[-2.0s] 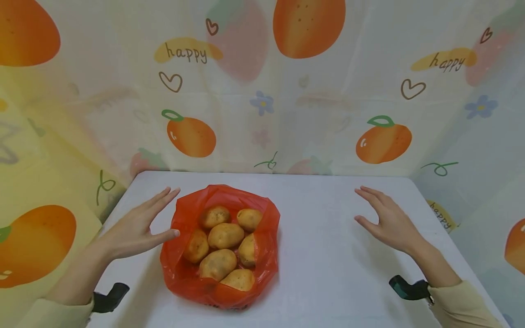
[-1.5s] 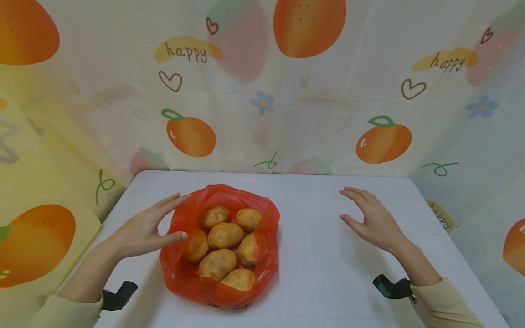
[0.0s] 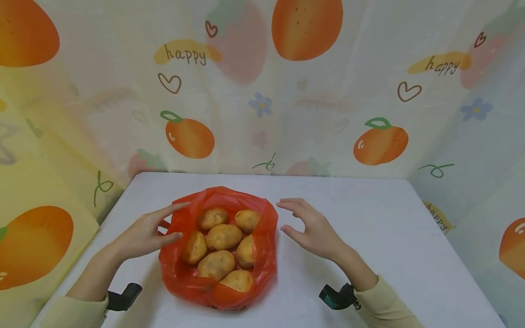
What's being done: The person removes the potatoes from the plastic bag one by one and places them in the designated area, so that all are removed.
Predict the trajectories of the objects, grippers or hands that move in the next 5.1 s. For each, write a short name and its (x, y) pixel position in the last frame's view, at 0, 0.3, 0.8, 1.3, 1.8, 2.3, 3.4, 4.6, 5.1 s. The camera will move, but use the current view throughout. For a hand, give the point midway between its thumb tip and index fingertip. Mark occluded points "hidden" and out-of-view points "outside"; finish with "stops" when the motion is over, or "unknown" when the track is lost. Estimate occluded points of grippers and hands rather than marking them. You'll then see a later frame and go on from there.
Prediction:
yellow potato: (247, 251) (247, 251) (247, 251) (247, 251) (247, 251) (250, 249) (249, 250) (253, 237) (262, 223)
right hand: (274, 217) (253, 221) (231, 234) (237, 240) (247, 242) (249, 240) (245, 245) (249, 235) (259, 222)

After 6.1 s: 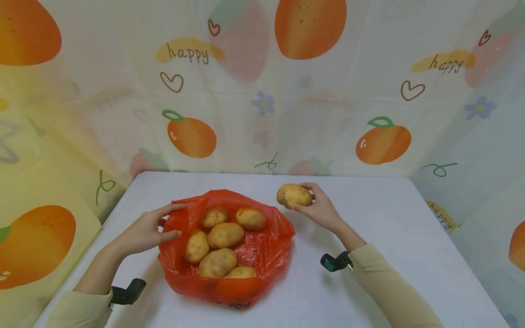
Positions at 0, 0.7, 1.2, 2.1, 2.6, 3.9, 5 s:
yellow potato: (294, 197) (307, 195) (313, 195) stops
right hand: (291, 195) (303, 194) (311, 195) (311, 196) (311, 195) (311, 187) (277, 199)

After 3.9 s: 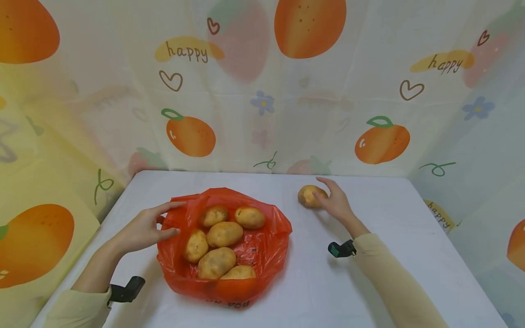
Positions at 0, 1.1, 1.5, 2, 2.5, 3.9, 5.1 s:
right hand: (310, 186) (277, 198) (260, 211) (241, 233) (234, 252) (235, 277) (237, 276)

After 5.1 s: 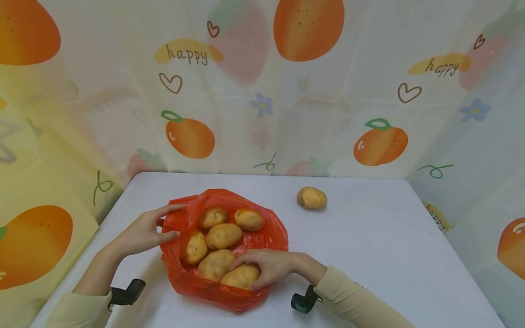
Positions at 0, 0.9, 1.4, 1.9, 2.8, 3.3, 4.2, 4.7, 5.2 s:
large yellow potato: (240, 279) (244, 269) (246, 251) (254, 235) (277, 212) (296, 197) (327, 184) (338, 189) (342, 196)
right hand: (236, 277) (240, 265) (243, 247) (252, 231) (275, 211) (294, 196) (324, 183) (335, 187) (341, 193)

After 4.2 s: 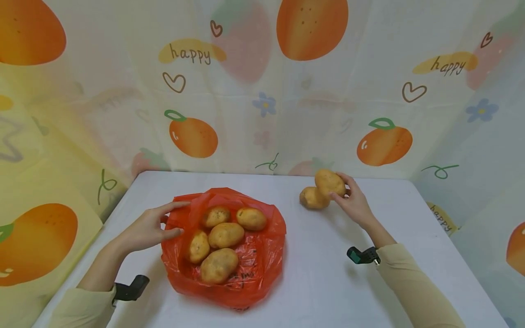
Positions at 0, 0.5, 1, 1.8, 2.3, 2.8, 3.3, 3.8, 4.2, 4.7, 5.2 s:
large yellow potato: (330, 184) (341, 189) (345, 196) (341, 200) stops
right hand: (327, 183) (338, 187) (344, 193) (341, 197) (341, 196) (340, 196) (340, 196) (338, 188) (323, 185) (299, 190) (278, 195)

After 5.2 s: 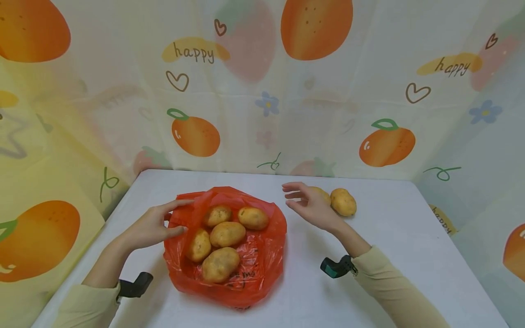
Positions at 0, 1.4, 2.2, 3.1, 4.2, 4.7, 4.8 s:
right hand: (280, 195) (244, 207) (251, 210) (248, 212) (252, 212) stops

